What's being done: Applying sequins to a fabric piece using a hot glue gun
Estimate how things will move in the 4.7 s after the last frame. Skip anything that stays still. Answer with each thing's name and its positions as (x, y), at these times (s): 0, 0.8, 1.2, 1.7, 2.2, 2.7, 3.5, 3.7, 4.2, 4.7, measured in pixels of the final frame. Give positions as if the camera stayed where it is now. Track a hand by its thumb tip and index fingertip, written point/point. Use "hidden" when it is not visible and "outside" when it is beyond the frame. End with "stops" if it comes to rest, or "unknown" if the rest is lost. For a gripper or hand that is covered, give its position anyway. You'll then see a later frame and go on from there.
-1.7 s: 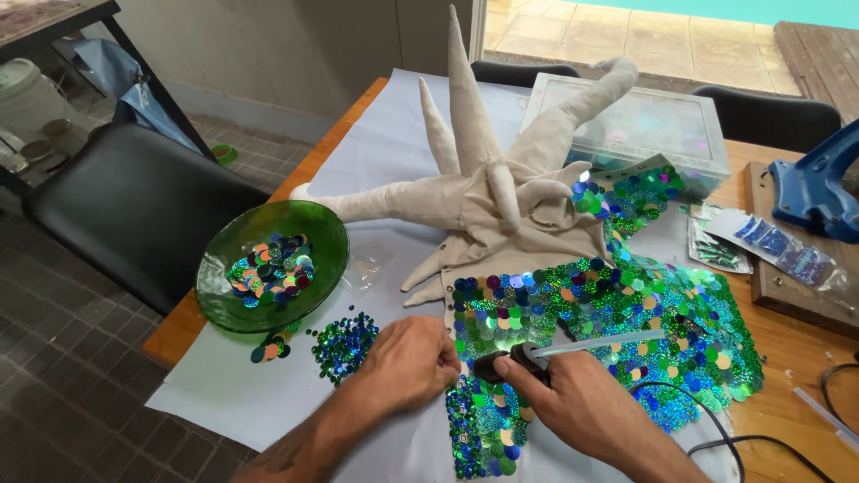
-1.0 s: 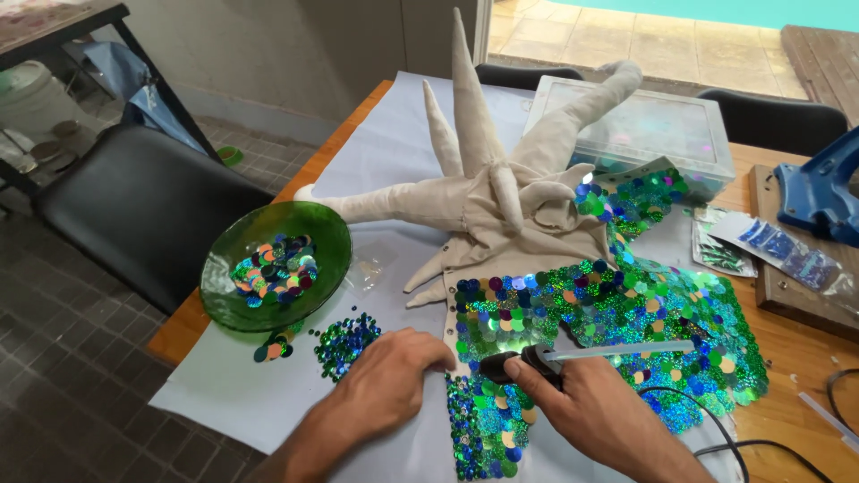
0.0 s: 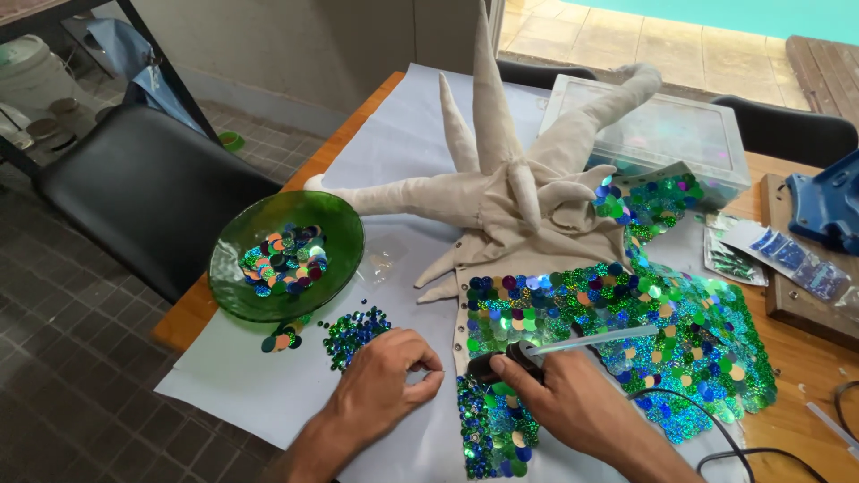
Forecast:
black hot glue gun: (513, 361) (522, 361) (533, 363) (536, 368) (540, 359) (507, 383) (479, 390) (516, 366) (513, 358) (514, 347)
left hand: (439, 376)/(435, 373) (462, 374)/(458, 371) (461, 371)/(452, 376) (428, 378)/(461, 363) (356, 359)/(355, 361) (347, 386)/(347, 399) (374, 411)/(371, 398) (370, 407)/(377, 394) (397, 412)/(397, 404) (426, 423)/(428, 429)
right hand: (496, 360)/(535, 391) (502, 362)/(543, 397) (513, 365)/(542, 397) (519, 370)/(561, 415) (529, 359)/(550, 388) (519, 412)/(489, 384) (490, 404)/(465, 386) (496, 380)/(484, 356) (497, 379)/(482, 344) (495, 395)/(472, 349)

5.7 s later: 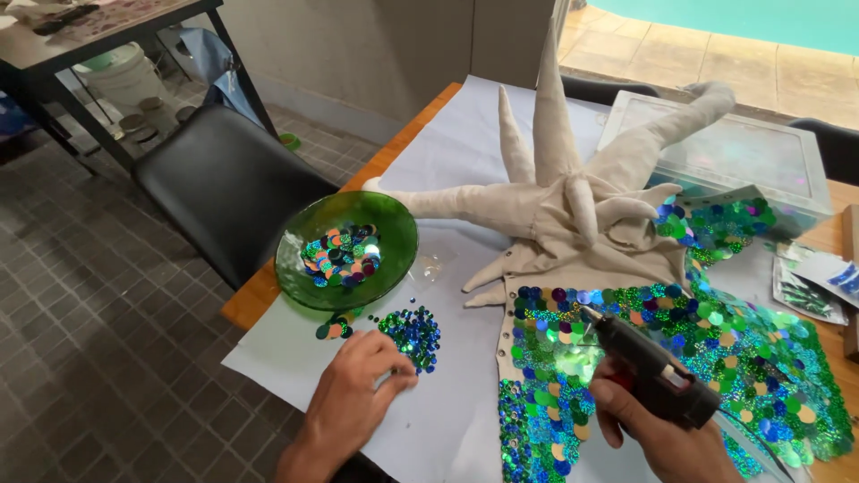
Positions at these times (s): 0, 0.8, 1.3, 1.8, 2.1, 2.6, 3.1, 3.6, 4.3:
black hot glue gun: (654, 372) (619, 376) (579, 373) (571, 368) (569, 370) (598, 382) (619, 392) (615, 389) (618, 379)
left hand: (415, 378)/(405, 377) (445, 363)/(445, 369) (508, 369)/(508, 377) (512, 372)/(510, 374) (518, 377)/(514, 378) (526, 382)/(520, 383) (515, 369)/(523, 368) (474, 377)/(528, 382) (423, 374)/(431, 362)
right hand: (593, 381)/(597, 379) (583, 383)/(600, 395) (559, 373)/(616, 411) (546, 367)/(611, 404) (541, 372)/(612, 411) (572, 383)/(627, 424) (599, 393)/(652, 436) (596, 389)/(643, 431) (602, 379)/(628, 419)

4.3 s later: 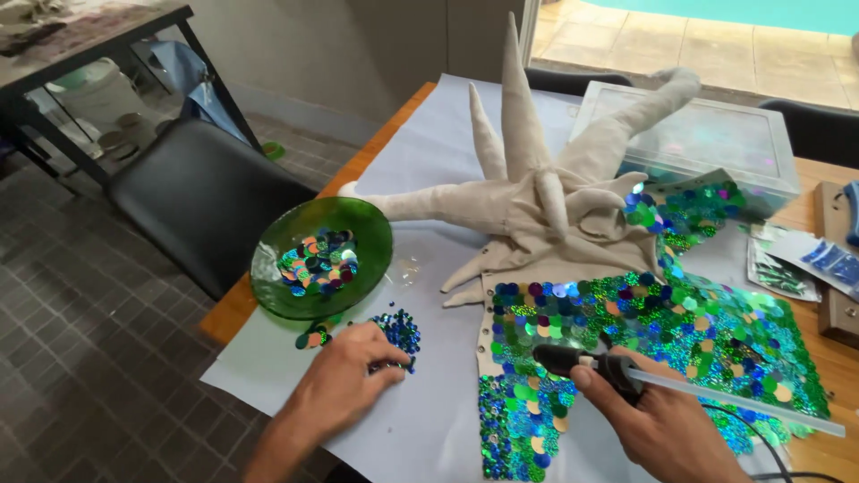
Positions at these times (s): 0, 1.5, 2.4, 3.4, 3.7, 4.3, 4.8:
black hot glue gun: (593, 365) (589, 368) (584, 370) (565, 376) stops
left hand: (403, 371)/(411, 359) (418, 366)/(430, 349) (415, 381)/(417, 378) (403, 364)/(396, 377) (423, 391)/(417, 398) (318, 263)/(335, 242) (338, 261)/(336, 240)
right hand: (578, 366)/(605, 403) (570, 371)/(610, 407) (565, 376)/(593, 400) (545, 383)/(571, 403) (544, 382)/(585, 408) (550, 381)/(590, 406) (551, 377)/(587, 404)

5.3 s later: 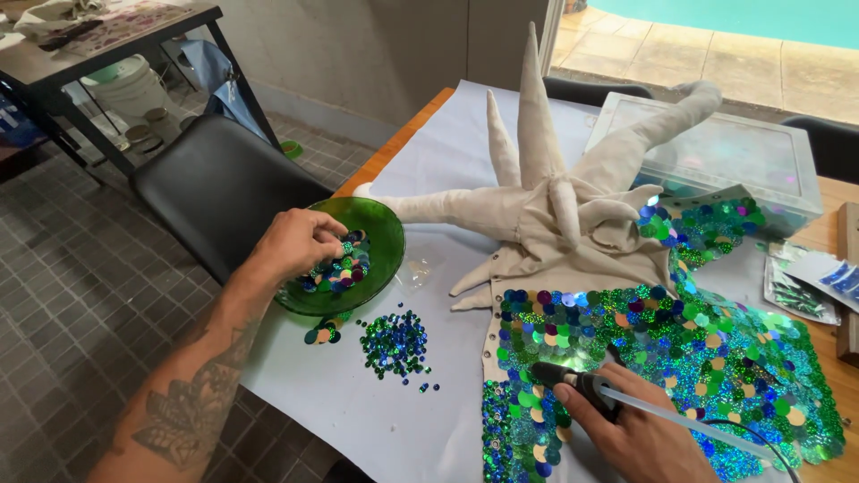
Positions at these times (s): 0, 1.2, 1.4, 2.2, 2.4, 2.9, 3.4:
black hot glue gun: (580, 384) (548, 367) (546, 368) (545, 369) (549, 369) (576, 372) (582, 376)
left hand: (339, 251)/(345, 236) (488, 371)/(491, 367) (488, 371)/(491, 366) (490, 370)/(493, 365) (493, 370)/(497, 367) (505, 373)/(507, 372) (496, 361)/(495, 358)
right hand: (558, 387)/(597, 418) (528, 367)/(589, 399) (525, 371)/(591, 402) (525, 373)/(586, 403) (529, 372)/(575, 404) (555, 372)/(594, 408) (563, 374)/(598, 407)

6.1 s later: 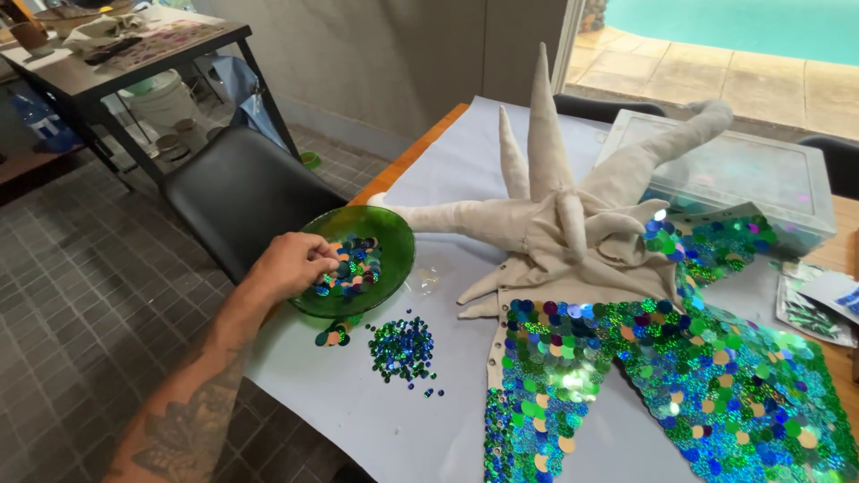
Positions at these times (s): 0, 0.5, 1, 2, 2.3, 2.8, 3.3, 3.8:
left hand: (334, 265)/(334, 267) (345, 267)/(348, 257) (533, 374)/(534, 372) (738, 451)/(736, 459) (738, 450)/(734, 458) (746, 467)/(748, 467) (733, 442)/(744, 463) (742, 470)/(762, 444)

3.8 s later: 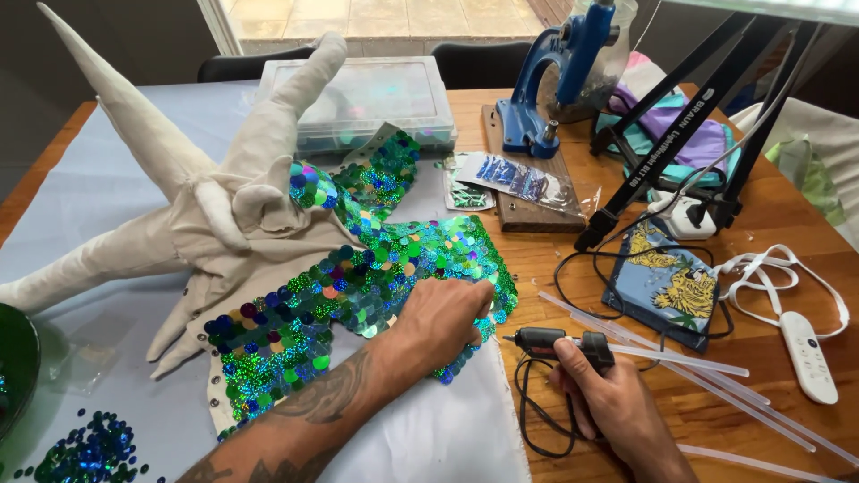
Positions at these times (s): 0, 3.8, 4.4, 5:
black hot glue gun: (566, 347) (571, 326) (543, 323) (539, 319)
left hand: (474, 337)/(475, 311) (144, 351)/(144, 351) (441, 340)/(440, 344) (451, 339)/(449, 344)
right hand: (557, 341)/(547, 387) (522, 342)/(540, 323) (529, 320)/(540, 374) (522, 313)/(545, 368)

